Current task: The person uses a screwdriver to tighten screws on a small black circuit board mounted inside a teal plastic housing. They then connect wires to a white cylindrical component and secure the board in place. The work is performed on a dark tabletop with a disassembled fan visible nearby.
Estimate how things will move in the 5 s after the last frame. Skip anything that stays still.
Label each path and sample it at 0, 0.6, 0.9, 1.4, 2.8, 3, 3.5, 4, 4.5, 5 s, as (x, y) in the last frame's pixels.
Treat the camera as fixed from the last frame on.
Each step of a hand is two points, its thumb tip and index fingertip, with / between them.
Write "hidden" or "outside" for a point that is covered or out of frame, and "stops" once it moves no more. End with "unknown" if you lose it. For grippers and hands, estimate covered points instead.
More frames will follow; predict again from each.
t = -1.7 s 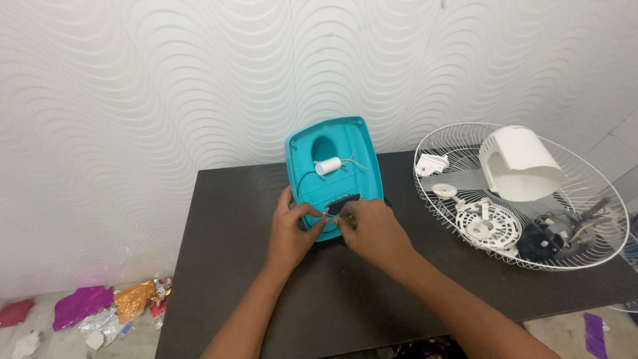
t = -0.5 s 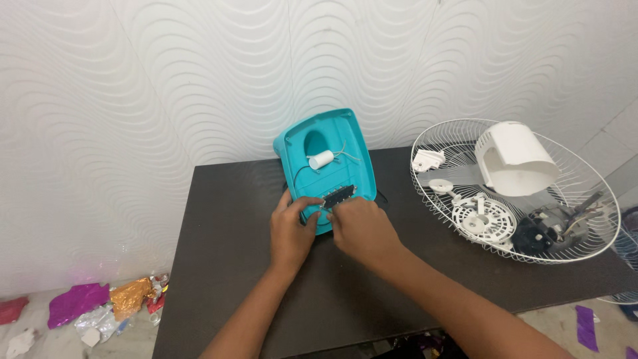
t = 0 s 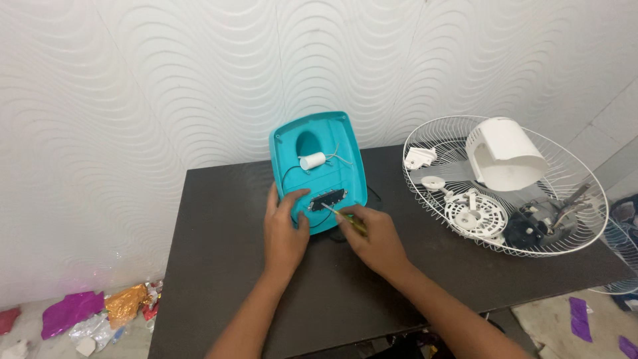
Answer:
yellow screwdriver: (349, 220) (372, 210) (373, 212) (374, 215) (390, 221) (390, 224) (391, 223) (400, 227) stops
white cylindrical capacitor: (313, 161) (313, 161) (313, 161) (313, 161) (313, 161) (314, 161) (326, 196) (398, 333) (391, 358) (363, 231)
left hand: (303, 214)/(306, 191) (328, 213)/(335, 189) (323, 215)/(329, 191) (322, 214)/(330, 192) (312, 195)/(313, 174) (316, 165)/(302, 149) (311, 183)/(306, 178) (296, 172)/(300, 159) (298, 174)/(296, 158) (330, 196)/(323, 169)
right hand: (339, 220)/(340, 214) (365, 213)/(368, 204) (366, 216)/(365, 203) (364, 217)/(365, 204) (385, 225)/(394, 222) (383, 228)/(393, 223) (384, 228)/(393, 224) (374, 284)/(361, 248) (357, 322)/(350, 305) (371, 187)/(355, 205)

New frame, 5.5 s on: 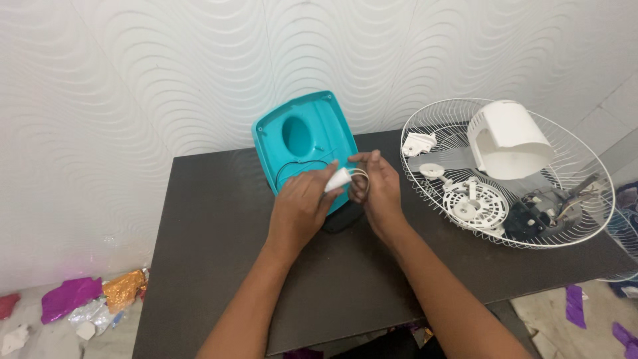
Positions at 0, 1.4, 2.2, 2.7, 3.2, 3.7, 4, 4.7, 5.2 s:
teal plastic fan base: (305, 153) (319, 168) (315, 155) stops
white cylindrical capacitor: (338, 181) (326, 181) (368, 162) (371, 178) (361, 180) (374, 180) (363, 192) (367, 186) (362, 185)
thin black wire: (296, 163) (296, 163) (320, 165) (349, 140) (346, 137) (353, 163) (352, 170) (350, 186) (352, 188)
left hand: (341, 192)/(335, 164) (289, 169)/(276, 151) (308, 180)/(292, 177) (311, 180)/(322, 155) (304, 164)/(310, 147) (324, 182)/(335, 166) (336, 189)/(345, 167) (324, 182)/(333, 171) (328, 177)/(327, 174)
right hand: (373, 154)/(352, 158) (329, 189)/(333, 172) (359, 166)/(369, 141) (364, 165)/(374, 159) (364, 164)/(358, 146) (355, 170)/(346, 169) (343, 176)/(334, 193) (339, 183)/(336, 176) (346, 178)/(348, 159)

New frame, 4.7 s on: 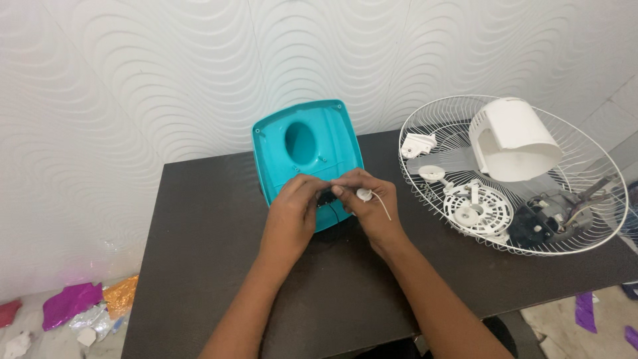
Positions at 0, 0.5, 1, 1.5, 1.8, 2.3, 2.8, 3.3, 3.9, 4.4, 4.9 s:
white cylindrical capacitor: (364, 194) (358, 194) (357, 197) (355, 201) (360, 192) (345, 206) (342, 207) (329, 205) (332, 213) (328, 214) (324, 213)
thin black wire: (333, 204) (333, 209) (332, 208) (334, 210) (336, 213) (336, 221) (336, 222) hidden hidden hidden hidden
left hand: (317, 191)/(326, 179) (321, 186)/(321, 182) (311, 179)/(320, 177) (324, 189)/(324, 186) (325, 188)/(325, 183) (328, 190)/(329, 185) (327, 187)/(329, 185) (315, 182)/(316, 182) (325, 188)/(325, 188) stops
right hand: (334, 191)/(332, 183) (341, 186)/(344, 165) (337, 188)/(326, 188) (349, 177)/(346, 164) (342, 185)/(340, 179) (337, 190)/(335, 185) (336, 189)/(335, 185) (342, 187)/(343, 169) (336, 188)/(335, 181) (335, 193)/(331, 183) (333, 195)/(329, 187)

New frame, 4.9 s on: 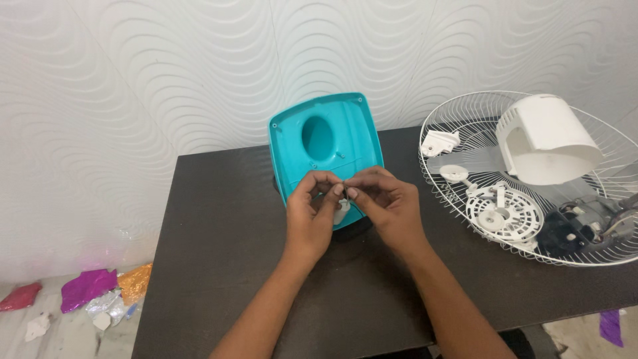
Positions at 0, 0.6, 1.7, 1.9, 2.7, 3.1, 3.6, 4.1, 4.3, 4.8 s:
white cylindrical capacitor: (341, 211) (345, 212) (362, 209) (366, 219) hidden hidden (383, 204) (382, 202) (387, 203) (396, 196)
thin black wire: hidden hidden (335, 230) (331, 232) (315, 239) (349, 211) stops
left hand: (341, 185)/(341, 186) (343, 189)/(341, 181) (327, 181)/(305, 179) (335, 185)/(313, 182) (333, 190)/(311, 181) (346, 189)/(328, 161) (344, 190)/(339, 168) (343, 190)/(339, 183) (344, 186)/(336, 172) (331, 180)/(329, 170)
right hand: (351, 194)/(347, 185) (350, 196)/(347, 184) (347, 206)/(341, 189) (357, 188)/(336, 196) (344, 199)/(345, 194) (355, 191)/(357, 187) (357, 190)/(361, 185) (349, 197)/(351, 175) (352, 196)/(352, 183) (365, 185)/(367, 172)

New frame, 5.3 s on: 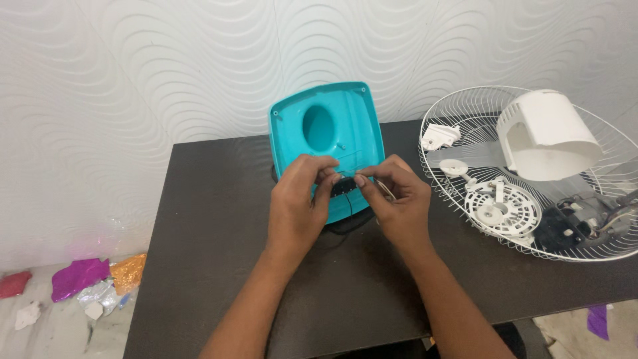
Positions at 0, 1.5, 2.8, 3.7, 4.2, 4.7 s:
white cylindrical capacitor: (386, 193) (370, 213) (356, 204) (369, 196) (377, 211) (377, 216)
left hand: (336, 174)/(334, 163) (347, 176)/(346, 175) (343, 176)/(339, 176) (343, 159)/(345, 152) (327, 169)/(330, 162) (338, 167)/(337, 154)
right hand: (357, 182)/(361, 175) (355, 182)/(354, 177) (353, 183)/(354, 163) (352, 164)/(354, 146) (363, 174)/(367, 159) (362, 176)/(367, 182)

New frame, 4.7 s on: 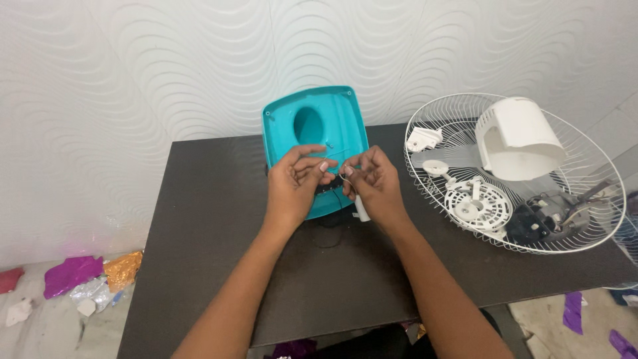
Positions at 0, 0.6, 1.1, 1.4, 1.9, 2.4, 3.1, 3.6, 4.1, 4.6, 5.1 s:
white cylindrical capacitor: (362, 208) (360, 206) (362, 206) (363, 207) (361, 206) (361, 207) (360, 208) (355, 197) stops
thin black wire: (338, 200) (337, 196) (335, 196) (336, 194) (332, 195) (324, 198) (319, 203) (332, 195) stops
left hand: (325, 162)/(324, 150) (328, 165)/(323, 164) (326, 168)/(313, 136) (321, 161)/(318, 140) (333, 172)/(333, 157) (331, 168)/(332, 160) (331, 167)/(332, 165) (314, 156)/(316, 159) (321, 159)/(317, 158) (326, 162)/(325, 161) (332, 167)/(334, 165)
right hand: (348, 170)/(353, 176) (346, 165)/(340, 158) (343, 168)/(341, 162) (342, 171)/(340, 167) (342, 170)/(340, 168) (341, 172)/(340, 167) (340, 173)/(337, 168) (348, 165)/(339, 157) (341, 172)/(342, 167) stops

